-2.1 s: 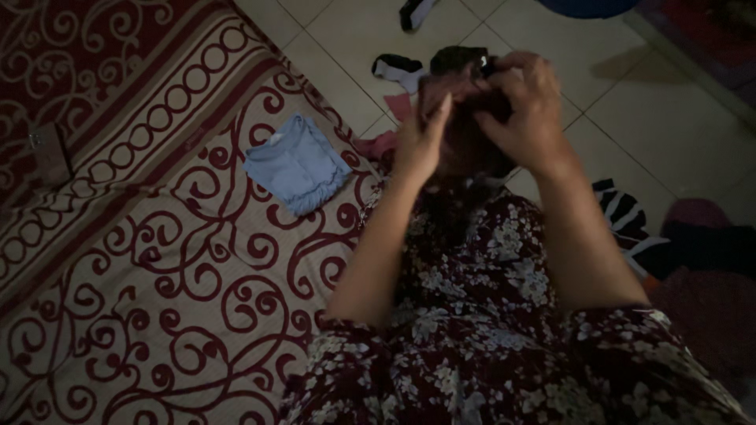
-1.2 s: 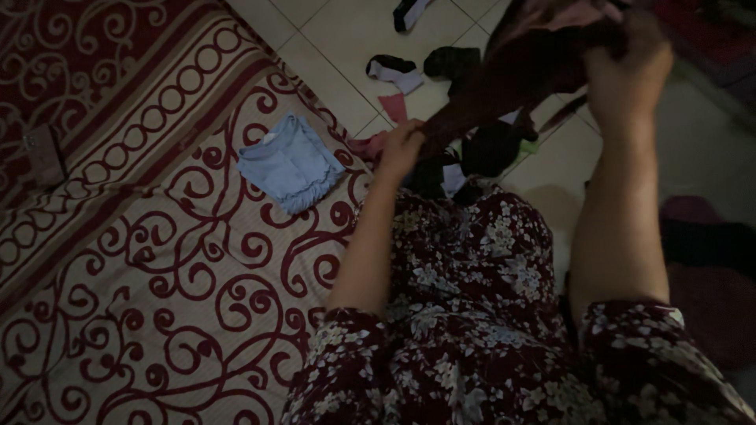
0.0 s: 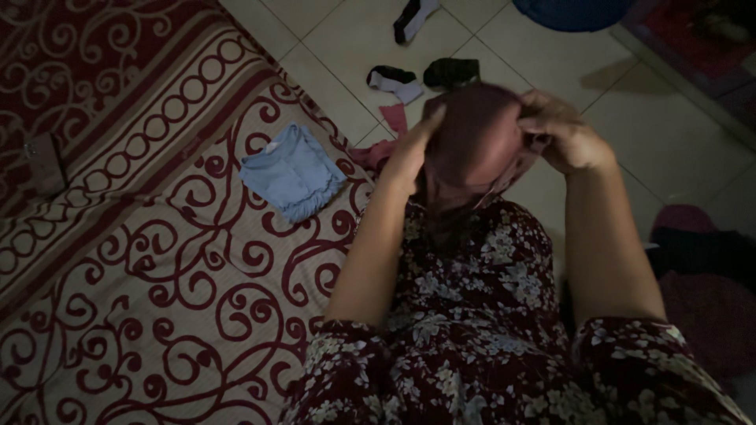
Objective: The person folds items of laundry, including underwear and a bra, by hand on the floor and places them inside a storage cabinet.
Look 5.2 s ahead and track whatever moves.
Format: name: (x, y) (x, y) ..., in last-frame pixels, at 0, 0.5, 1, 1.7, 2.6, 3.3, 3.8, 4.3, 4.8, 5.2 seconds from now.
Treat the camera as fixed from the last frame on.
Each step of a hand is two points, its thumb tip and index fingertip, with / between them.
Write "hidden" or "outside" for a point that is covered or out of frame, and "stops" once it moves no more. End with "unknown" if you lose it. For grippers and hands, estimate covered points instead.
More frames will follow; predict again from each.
maroon padded bra: (476, 139) (455, 122) (457, 113) (475, 106) (449, 114) (419, 162) (356, 190) (286, 252) (285, 240) (285, 240)
left hand: (440, 115)/(449, 114) (420, 131)/(431, 110) (430, 131)/(446, 108) (452, 135)/(440, 94) (446, 119)/(449, 102) (406, 201)/(392, 199) (352, 207)/(334, 190) (282, 260)/(277, 251) (321, 185)/(292, 180) (440, 145)/(430, 132)
right hand: (525, 118)/(513, 105) (529, 139)/(515, 108) (499, 125)/(492, 106) (525, 134)/(507, 112) (465, 191)/(463, 181) (475, 147)/(446, 136) (367, 178)/(363, 145) (324, 205)/(323, 186) (407, 153)/(411, 145) (473, 169)/(478, 164)

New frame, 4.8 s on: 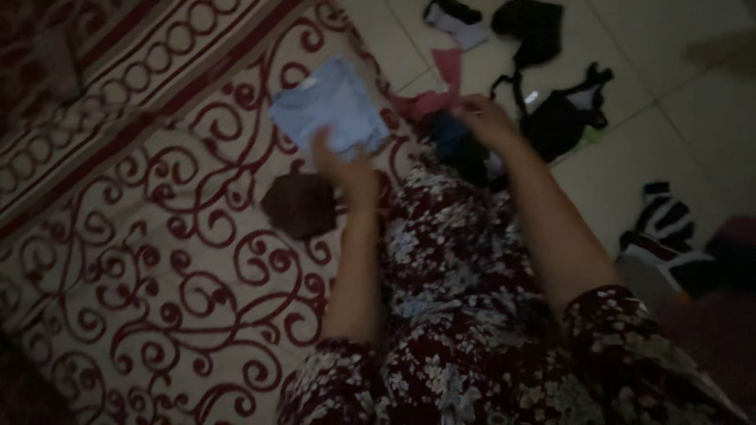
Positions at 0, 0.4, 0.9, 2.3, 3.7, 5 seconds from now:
black padded bra: (558, 123) (558, 123) (548, 113) (552, 78) (545, 16) (522, 61)
left hand: (356, 141)/(326, 131) (495, 111)/(487, 94) (492, 136)/(485, 124) (533, 77)/(501, 47) (535, 26)/(512, 4) (523, 75)/(518, 57)
right hand: (455, 115)/(460, 105) (519, 141)/(524, 135) (538, 121)/(541, 124) (584, 97)/(586, 76) (599, 93)/(595, 82) (525, 120)/(542, 100)

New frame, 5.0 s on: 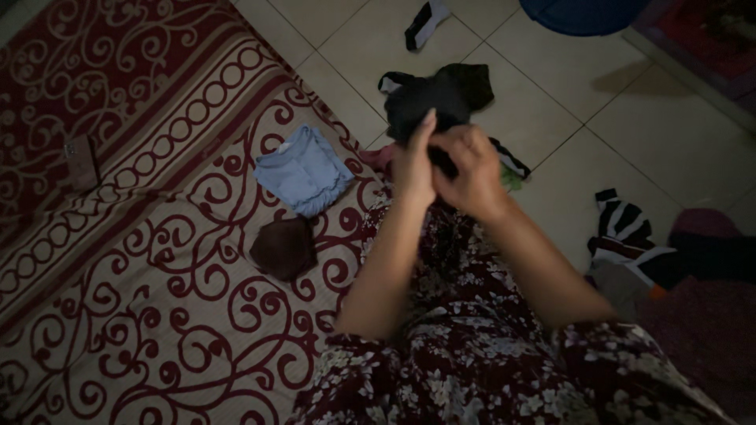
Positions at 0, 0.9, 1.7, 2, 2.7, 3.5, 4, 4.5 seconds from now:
black padded bra: (425, 112) (448, 137) (385, 86) (431, 91) (457, 151) (396, 191) (346, 202) (324, 247)
left hand: (435, 123)/(433, 111) (425, 134)/(426, 110) (390, 96)/(396, 87) (417, 108)/(436, 97) (423, 152)/(426, 144) (391, 203)/(375, 174) (362, 219)/(348, 197) (327, 258)/(323, 241)
right hand: (445, 156)/(449, 138) (489, 153)/(466, 132) (448, 171)/(442, 167) (454, 194)/(438, 145) (462, 151)/(458, 122) (395, 168)/(392, 151) (354, 189)/(359, 164) (310, 218)/(309, 192)

